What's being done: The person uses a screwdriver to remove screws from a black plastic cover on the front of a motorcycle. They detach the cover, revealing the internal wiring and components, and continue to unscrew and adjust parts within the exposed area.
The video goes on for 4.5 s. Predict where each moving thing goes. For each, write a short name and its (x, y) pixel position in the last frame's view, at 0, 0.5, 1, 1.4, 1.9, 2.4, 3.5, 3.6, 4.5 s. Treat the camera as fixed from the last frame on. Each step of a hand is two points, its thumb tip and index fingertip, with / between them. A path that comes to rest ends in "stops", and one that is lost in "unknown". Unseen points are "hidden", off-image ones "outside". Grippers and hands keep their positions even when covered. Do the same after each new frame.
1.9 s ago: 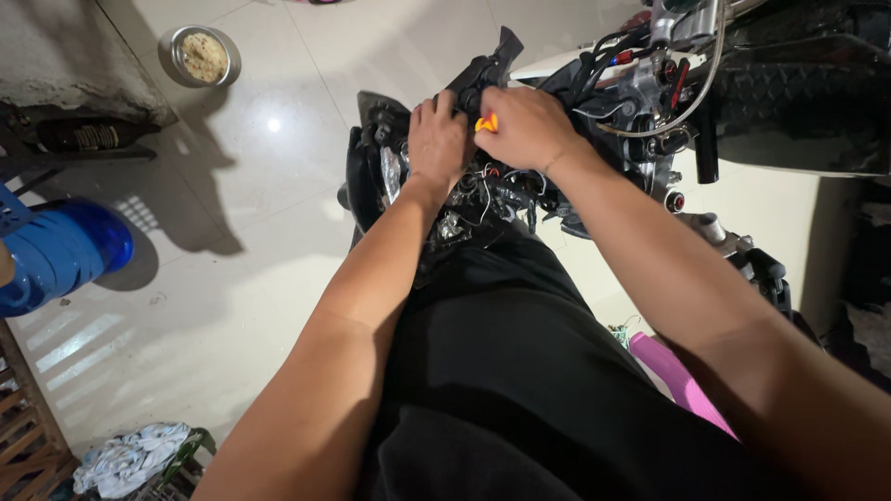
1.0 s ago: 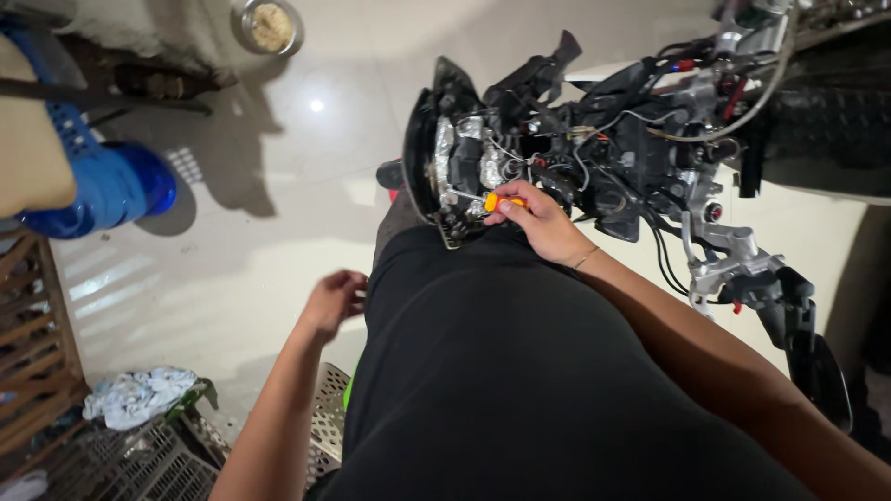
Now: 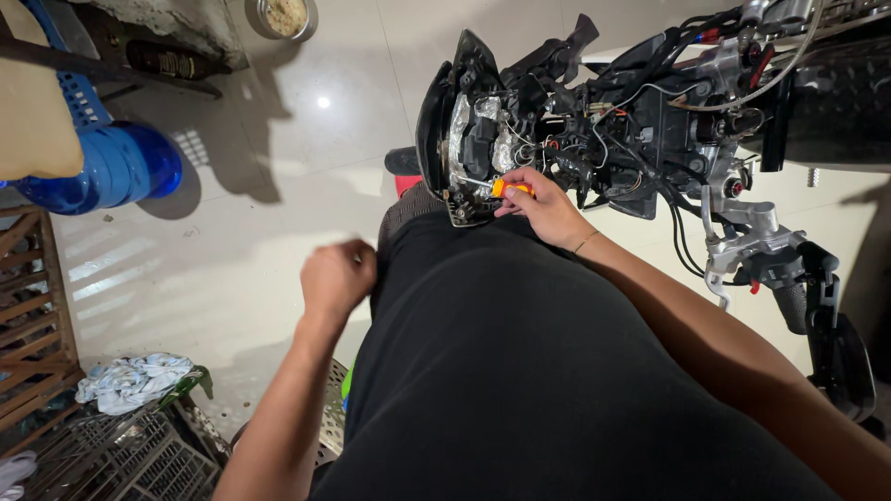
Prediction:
orange and red handled screwdriver: (500, 188) (500, 182) (510, 208) (495, 213) (493, 210) (485, 209) (544, 212) stops
left hand: (366, 253)/(368, 251) (454, 186)/(451, 177) (442, 179)/(439, 170) (433, 179)/(432, 167) (430, 180)/(431, 167) (435, 178)/(434, 165) (432, 170)/(435, 156) stops
right hand: (510, 190)/(501, 183) (511, 183)/(504, 176) (518, 217)/(517, 203) (500, 222)/(501, 205) (497, 216)/(503, 202) (488, 216)/(494, 203) (543, 219)/(555, 214) stops

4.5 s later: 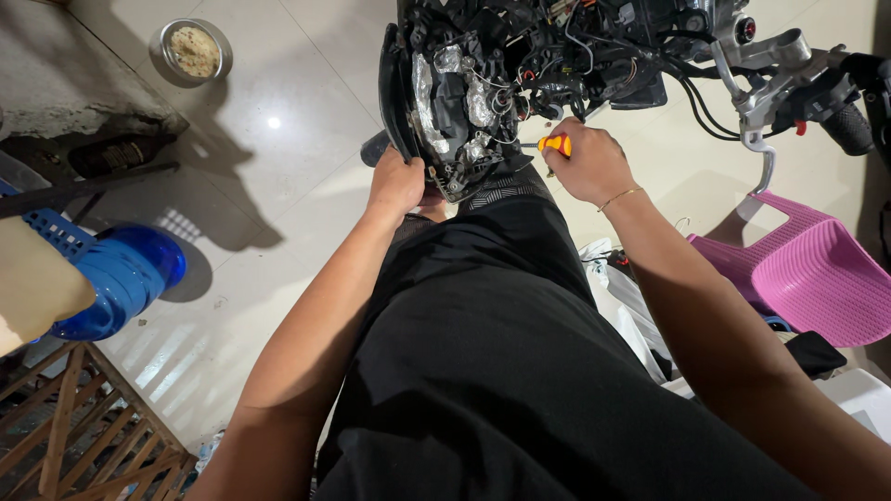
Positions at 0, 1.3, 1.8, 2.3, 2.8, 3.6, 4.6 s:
orange and red handled screwdriver: (546, 143) (538, 144) (538, 138) (535, 133) (538, 129) (521, 135) (535, 125)
left hand: (415, 158)/(415, 140) (421, 156)/(423, 134) (420, 162)/(427, 140) (423, 163)/(434, 143) stops
right hand: (549, 149)/(558, 139) (544, 128)/(559, 152) (540, 128)/(565, 138) (538, 125)/(560, 128) (531, 136)/(553, 120) (524, 147)/(525, 125) (542, 137)/(549, 121)

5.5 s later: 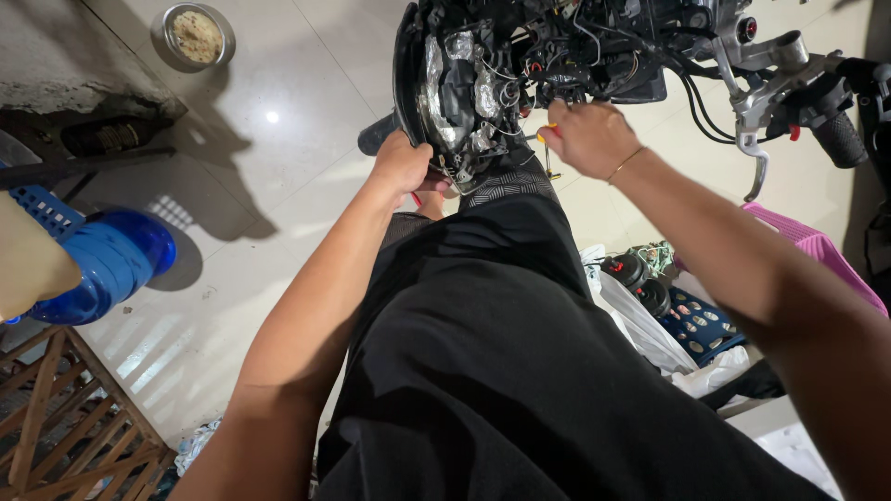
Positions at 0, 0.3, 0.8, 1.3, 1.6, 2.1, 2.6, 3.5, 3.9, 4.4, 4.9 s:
left hand: (428, 150)/(441, 144) (427, 148)/(440, 143) (426, 148)/(440, 140) (428, 148)/(440, 143) (428, 148)/(439, 141) (427, 147)/(440, 140) (420, 139)/(421, 138) (418, 137)/(398, 115) stops
right hand: (543, 134)/(565, 122) (543, 125)/(578, 116) (549, 134)/(570, 123) (556, 120)/(581, 127) (552, 122)/(572, 134) (549, 135)/(569, 110) (556, 123)/(581, 123) (537, 141)/(562, 104) (540, 121)/(560, 116) (527, 138)/(563, 108) (539, 146)/(558, 105)

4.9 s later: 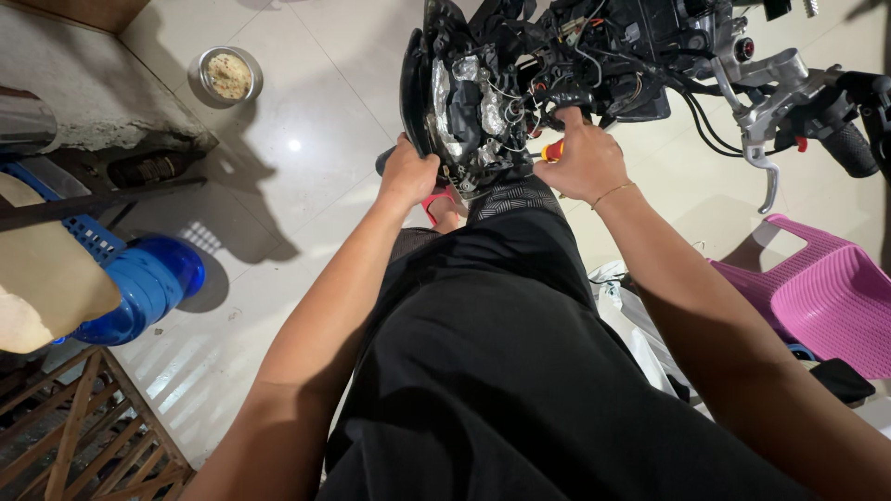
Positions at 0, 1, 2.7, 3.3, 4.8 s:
orange and red handled screwdriver: (548, 153) (545, 167) (485, 195) (494, 214) (592, 234)
black motorcycle headlight cowl with foil lining: (458, 104) (457, 106) (454, 104) (458, 94) (484, 67)
left hand: (428, 154)/(413, 137) (429, 151)/(390, 87) (375, 322)/(383, 329) (359, 304)/(364, 292) (452, 124)/(441, 61)
right hand: (545, 160)/(562, 119) (563, 161)/(552, 157) (489, 191)/(496, 166) (485, 188)/(495, 165) (515, 238)/(519, 238)

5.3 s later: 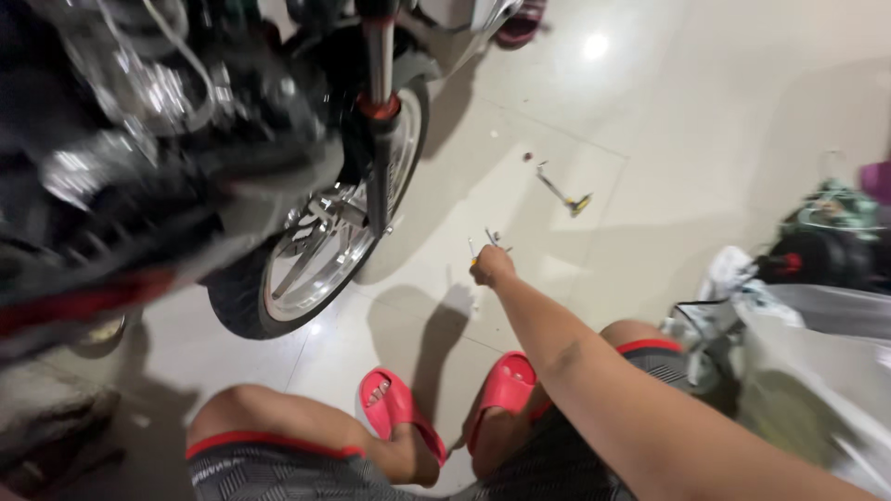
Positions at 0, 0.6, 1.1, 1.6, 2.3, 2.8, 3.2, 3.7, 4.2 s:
black motorcycle headlight cowl with foil lining: (139, 181) (40, 148) outside outside outside outside outside (6, 257) outside
small metal hex key: (493, 238) (493, 238) (510, 204) (472, 206) (294, 211) (75, 360) (75, 401) hidden hidden
left hand: (63, 324)/outside (35, 317)/outside unknown
right hand: (479, 267)/(484, 265) (537, 180)/(539, 174) (499, 187)/(499, 183) (424, 166)/(428, 151) (242, 128)/(203, 144) outside outside outside outside

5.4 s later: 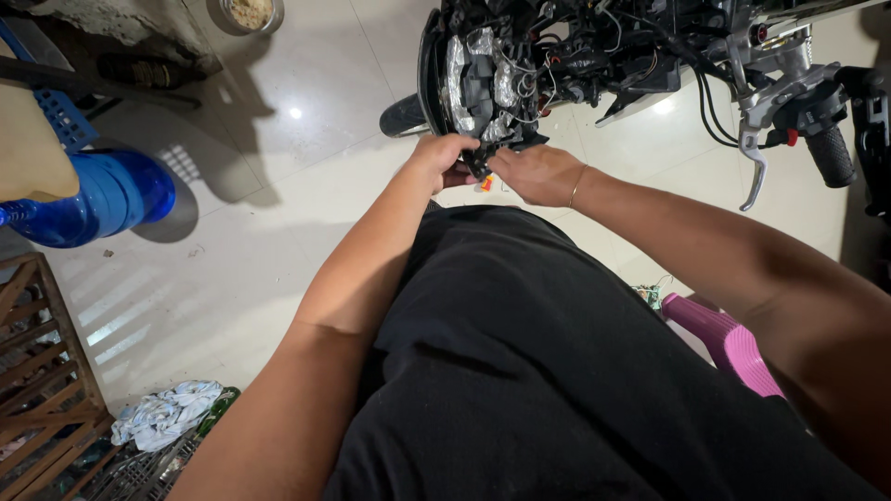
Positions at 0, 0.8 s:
right hand: (518, 179)/(504, 167) (507, 158)/(506, 141)

